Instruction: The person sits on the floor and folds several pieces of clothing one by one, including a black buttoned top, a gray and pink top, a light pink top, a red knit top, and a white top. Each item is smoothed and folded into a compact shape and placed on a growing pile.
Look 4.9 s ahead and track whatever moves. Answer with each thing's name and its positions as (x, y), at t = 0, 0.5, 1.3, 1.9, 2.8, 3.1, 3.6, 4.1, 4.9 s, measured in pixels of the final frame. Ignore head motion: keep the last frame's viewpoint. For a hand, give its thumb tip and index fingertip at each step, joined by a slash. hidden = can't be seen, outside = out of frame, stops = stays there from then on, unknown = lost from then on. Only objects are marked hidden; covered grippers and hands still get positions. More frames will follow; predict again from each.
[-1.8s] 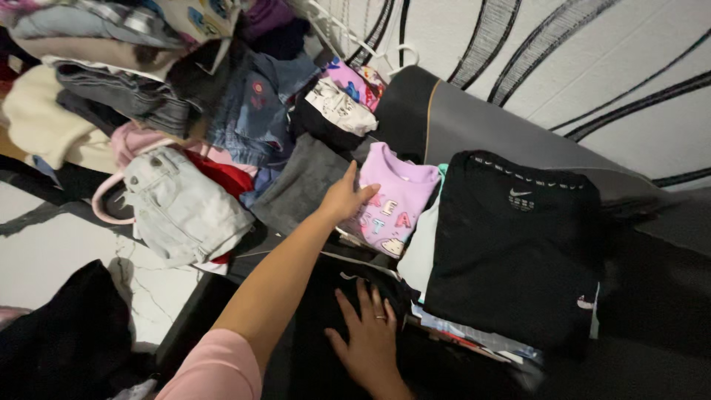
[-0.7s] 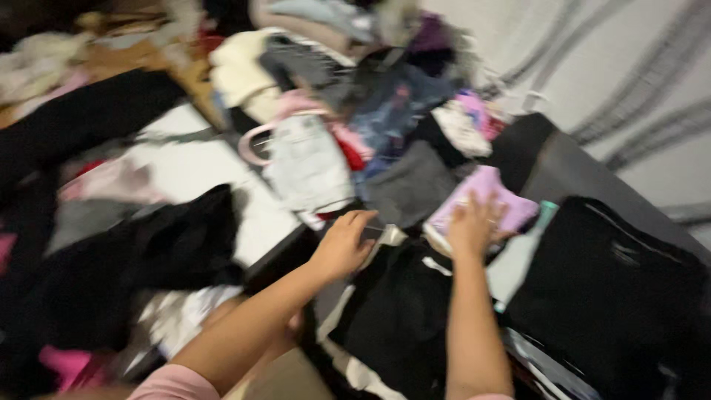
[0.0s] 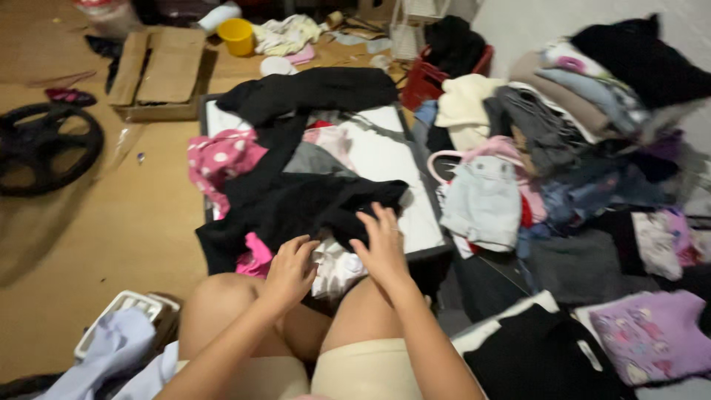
black buttoned garment: (317, 206) (314, 218) (364, 256) (309, 313) (379, 345) (368, 350) (373, 343) (355, 334) (366, 332)
left hand: (315, 269)/(315, 243) (295, 267)/(292, 240) (291, 244)/(296, 229) (193, 323)/(185, 313) (252, 326)/(258, 311) (354, 312)/(347, 299) (374, 286)/(372, 264) (377, 369)/(380, 362) (369, 376)/(378, 363)
right hand: (355, 242)/(363, 211) (324, 225)/(321, 205) (425, 249)/(428, 234) (383, 366)/(374, 351) outside/(459, 389) (400, 346)/(393, 310) (458, 362)/(454, 355) (387, 373)/(394, 360) (374, 384)/(396, 372)

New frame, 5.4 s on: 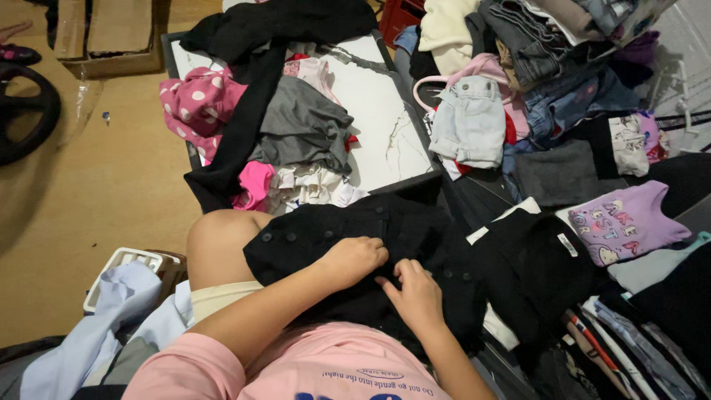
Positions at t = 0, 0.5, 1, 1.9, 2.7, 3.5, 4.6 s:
left hand: (375, 264)/(374, 261) (379, 259)/(379, 250) (382, 263)/(380, 258) (387, 292)/(372, 287) (386, 293)/(374, 291) (387, 266)/(401, 230) (387, 258)/(391, 249)
right hand: (379, 280)/(399, 278) (388, 274)/(401, 273) (384, 262)/(390, 256) (394, 265)/(393, 260) (396, 234)/(397, 224) (410, 233)/(414, 216) (417, 228)/(420, 226)

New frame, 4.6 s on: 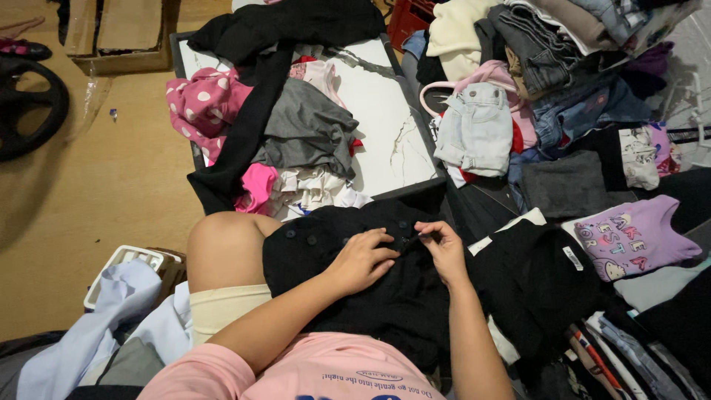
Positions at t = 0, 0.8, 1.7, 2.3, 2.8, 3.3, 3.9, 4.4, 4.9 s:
black buttoned garment: (367, 280) (366, 282) (366, 281) (366, 282) (366, 285) (367, 285) (362, 267) (405, 150) (381, 189)
left hand: (390, 266)/(394, 257) (388, 231)/(379, 224) (385, 234)/(381, 226) (384, 232)/(376, 237) (382, 238)/(374, 236) (379, 248)/(372, 232) (290, 192)/(283, 173) (305, 58)/(285, 49) (260, 198)/(261, 190)
right hand: (421, 236)/(424, 234) (394, 237)/(392, 232) (390, 237)/(392, 224) (392, 237)/(389, 236) (391, 237)/(394, 236) (405, 244)/(414, 240) (456, 213)/(470, 206) (540, 119)/(550, 120) (491, 266)/(491, 240)

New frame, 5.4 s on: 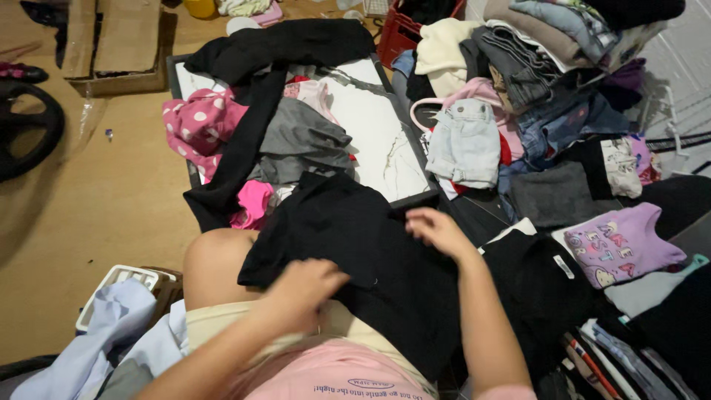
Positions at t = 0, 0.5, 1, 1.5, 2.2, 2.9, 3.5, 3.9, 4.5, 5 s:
black buttoned garment: (355, 261) (345, 250) (378, 236) (370, 139) (356, 261) (359, 264) (357, 261) (357, 260) (351, 253) (342, 259)
left hand: (320, 317)/(344, 279) (351, 296)/(373, 270) (302, 253)/(333, 221) (266, 158)/(283, 145) (287, 321)/(306, 312) (400, 301)/(415, 281) (400, 299)/(415, 280) (400, 299)/(415, 280) (401, 297)/(417, 279) (398, 293)/(409, 270)
right hand: (413, 225)/(408, 217) (383, 204)/(387, 217) (410, 159)/(413, 161) (449, 103)/(460, 86) (438, 293)/(459, 272) (405, 225)/(423, 229) (406, 203)/(413, 214) (420, 217)/(414, 211) (410, 191)/(419, 178) (400, 217)/(392, 211)

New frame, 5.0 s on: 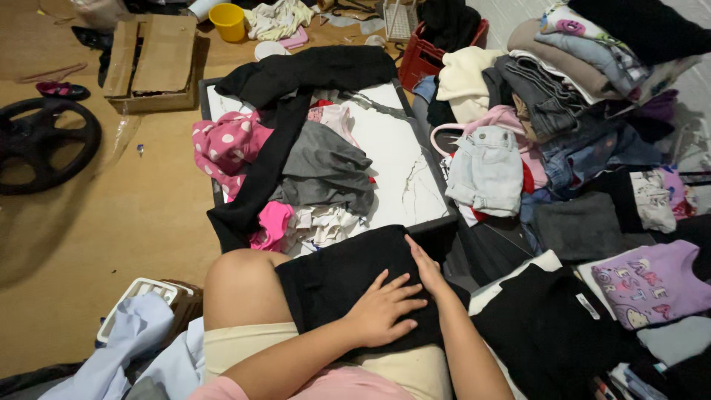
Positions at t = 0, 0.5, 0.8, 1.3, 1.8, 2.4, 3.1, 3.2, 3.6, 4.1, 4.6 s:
black buttoned garment: (355, 287) (373, 300) (386, 299) (408, 224) (412, 266) (405, 294) (402, 294) (409, 274) (401, 276) (401, 270) (399, 266)
left hand: (413, 328)/(424, 304) (380, 245)/(371, 227) (380, 252)/(366, 250) (365, 190)/(369, 168) (358, 292)/(365, 282) (352, 319)/(371, 285) (355, 292)/(365, 280) (362, 249)/(371, 254) (362, 270)/(359, 247) (363, 244)/(350, 238) (362, 242)/(364, 258)
right hand: (416, 246)/(408, 238) (444, 324)/(453, 335) (447, 330)/(447, 346) (483, 214)/(491, 195) (469, 284)/(485, 262) (451, 326)/(449, 311) (463, 308)/(462, 283) (471, 271)/(472, 256) (459, 266)/(457, 265) (445, 272)/(455, 269) (387, 271)/(401, 239)

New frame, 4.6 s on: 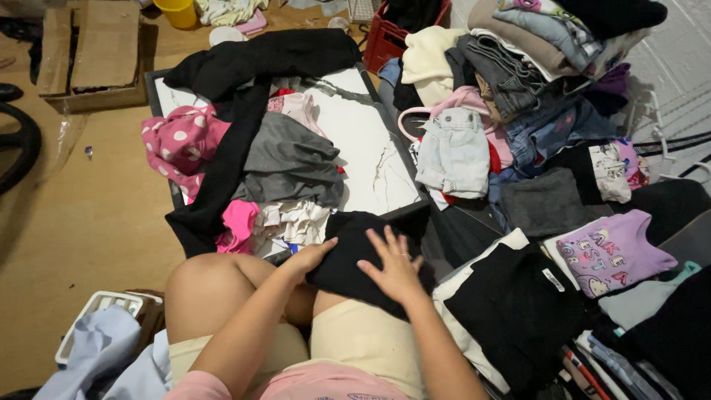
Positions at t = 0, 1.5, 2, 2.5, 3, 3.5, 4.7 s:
black buttoned garment: (372, 261) (382, 164) (383, 174) stops
gray and pink top: (289, 163) (289, 163) (297, 167) (288, 195) (307, 232) (320, 246) (371, 289)
left hand: (335, 240)/(339, 255) (349, 143)/(348, 144) (297, 185)/(299, 171) (343, 233)/(357, 217) (370, 283)/(385, 262) (273, 218)/(267, 216) (367, 369)/(395, 351)
right hand: (361, 267)/(372, 234) (386, 205)/(377, 211) (383, 219)/(378, 226) (373, 274)/(367, 245) (352, 281)/(355, 257) (362, 221)/(362, 220) (432, 304)/(451, 267)

